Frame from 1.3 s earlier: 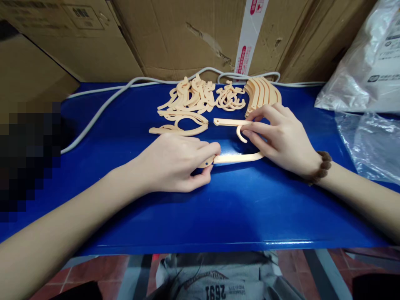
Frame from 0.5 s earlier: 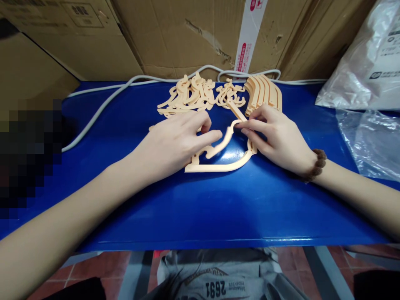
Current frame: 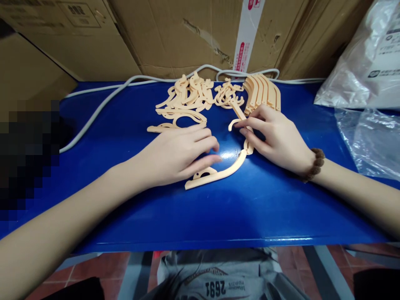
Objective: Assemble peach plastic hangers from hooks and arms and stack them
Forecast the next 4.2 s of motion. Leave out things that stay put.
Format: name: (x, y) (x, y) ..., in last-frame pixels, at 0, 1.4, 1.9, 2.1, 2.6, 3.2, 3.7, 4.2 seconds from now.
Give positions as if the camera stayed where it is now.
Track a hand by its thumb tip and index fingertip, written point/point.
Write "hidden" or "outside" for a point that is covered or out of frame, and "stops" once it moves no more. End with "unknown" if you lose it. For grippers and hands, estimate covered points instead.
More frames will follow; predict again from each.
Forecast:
peach folding plastic hanger: (241, 153) (227, 168) (210, 161) (208, 159) stops
left hand: (221, 159)/(214, 154) (222, 158)/(216, 145) (208, 146)/(216, 144) (208, 144)/(212, 146) (206, 142)/(213, 146) (204, 142)/(213, 144) (208, 142)/(214, 143) (208, 141)/(214, 143)
right hand: (242, 132)/(235, 126) (229, 168)/(235, 161) (235, 159)/(235, 153) (232, 170)/(238, 168) (227, 177)/(236, 170) (232, 157)/(237, 150) (217, 103)/(221, 98) (214, 94)/(217, 93)

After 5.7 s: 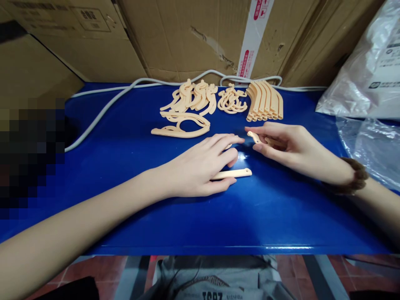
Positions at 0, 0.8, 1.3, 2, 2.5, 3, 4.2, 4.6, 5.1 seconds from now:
peach folding plastic hanger: (223, 173) (230, 160) (230, 156) (233, 157) (234, 158) (234, 158) (235, 156) (235, 158) (236, 160)
flat peach hanger extension piece: (262, 140) (260, 145) (262, 148) (260, 153) (261, 157) (263, 157) (263, 151) (263, 156) (262, 160)
left hand: (232, 177)/(231, 170) (237, 165)/(230, 164) (236, 162)/(229, 162) (236, 162)/(234, 159) (236, 164)/(233, 162) (235, 164)/(234, 163) (235, 161)/(231, 162) (236, 164)/(234, 163) (236, 166)/(232, 164)
right hand: (255, 146)/(240, 131) (257, 146)/(245, 150) (251, 155)/(246, 156) (252, 156)/(240, 149) (252, 159)/(253, 153) (252, 159)/(262, 164) (246, 157)/(258, 167) (250, 161)/(266, 168) (253, 162)/(264, 160)

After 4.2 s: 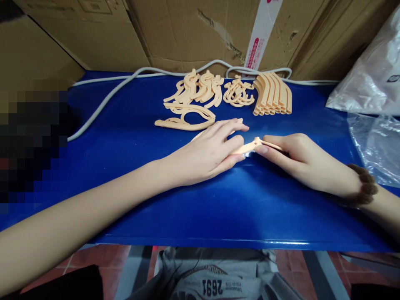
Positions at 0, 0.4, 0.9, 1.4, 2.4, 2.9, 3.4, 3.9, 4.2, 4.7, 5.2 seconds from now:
peach folding plastic hanger: (241, 150) (242, 153) (242, 154) (243, 156) (242, 170) (228, 167) (228, 167) (226, 163) (224, 163) (223, 162) (226, 159)
flat peach hanger extension piece: (272, 146) (271, 151) (270, 155) (270, 158) (273, 173) (271, 182) (270, 181) (269, 181) (273, 174) (233, 177) (241, 163)
left hand: (242, 156)/(237, 156) (243, 159)/(240, 158) (242, 160)/(238, 159) (242, 163)/(237, 162) (243, 176)/(237, 174) (231, 158)/(246, 144) (235, 159)/(243, 140) (232, 139)/(241, 138) (222, 137)/(237, 139) (222, 136)/(235, 136) (223, 141)/(235, 139)
right hand: (254, 152)/(265, 162) (258, 155)/(273, 163) (261, 157)/(271, 156) (257, 159)/(272, 158) (253, 178)/(277, 178) (252, 213)/(267, 184) (248, 205)/(263, 183) (247, 206)/(263, 186) (250, 179)/(264, 174) (243, 207)/(242, 186) (258, 167)/(248, 164)

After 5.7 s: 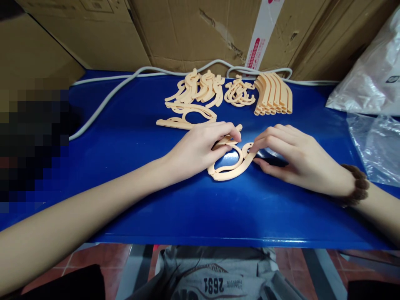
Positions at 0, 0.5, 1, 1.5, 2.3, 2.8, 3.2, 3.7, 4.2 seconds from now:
peach folding plastic hanger: (229, 161) (245, 163) (247, 156) (245, 133) (245, 138) (244, 140) (245, 138) stops
flat peach hanger extension piece: (242, 157) (253, 157) (244, 142) hidden hidden hidden hidden hidden hidden
left hand: (230, 146)/(240, 144) (223, 149)/(243, 140) (238, 176)/(249, 126) (237, 155)/(252, 110) (235, 164)/(249, 116) (231, 162)/(251, 116) (233, 158)/(250, 111) stops
right hand: (258, 159)/(254, 155) (262, 152)/(257, 150) (252, 177)/(242, 146) (268, 134)/(278, 146) (267, 137)/(278, 148) stops

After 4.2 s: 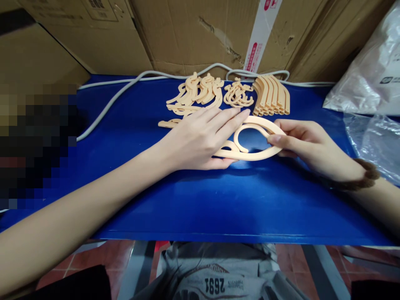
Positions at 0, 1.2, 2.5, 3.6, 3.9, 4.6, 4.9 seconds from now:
peach folding plastic hanger: (246, 138) (245, 141) (190, 114) stops
left hand: (234, 155)/(246, 114) (229, 156)/(248, 115) (178, 124)/(189, 98) (186, 129)/(189, 98) stops
right hand: (265, 138)/(277, 148) (262, 140)/(280, 149) (258, 145)/(247, 141) (258, 149)/(246, 145) stops

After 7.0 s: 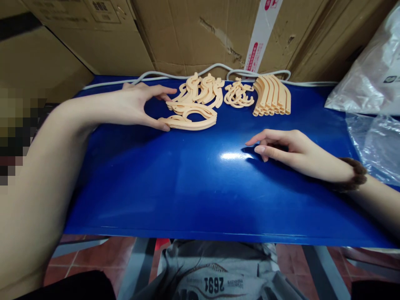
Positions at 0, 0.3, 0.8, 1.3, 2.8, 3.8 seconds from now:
curved peach hanger arm: hidden hidden hidden hidden (280, 150) (211, 175)
left hand: (171, 124)/(175, 89) (170, 127)/(172, 89) (170, 127)/(173, 88) (186, 125)/(184, 74) (230, 162)/(243, 146) (230, 160)/(234, 150)
right hand: (256, 149)/(246, 147) (257, 150)/(246, 148) (256, 150)/(246, 148) (256, 150)/(246, 148) (269, 180)/(261, 157) (247, 196)/(225, 185)

